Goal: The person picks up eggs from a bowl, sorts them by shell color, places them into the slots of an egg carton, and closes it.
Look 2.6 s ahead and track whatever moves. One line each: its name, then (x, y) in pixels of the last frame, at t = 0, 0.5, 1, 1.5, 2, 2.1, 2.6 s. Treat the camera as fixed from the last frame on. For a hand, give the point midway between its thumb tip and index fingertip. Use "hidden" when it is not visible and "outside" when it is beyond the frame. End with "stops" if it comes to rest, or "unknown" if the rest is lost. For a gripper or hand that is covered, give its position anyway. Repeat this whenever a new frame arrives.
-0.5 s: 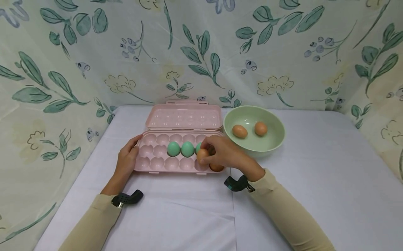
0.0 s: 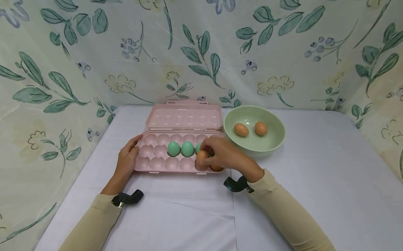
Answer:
right hand: (204, 158) (205, 156) (212, 147) (232, 129) (239, 126) stops

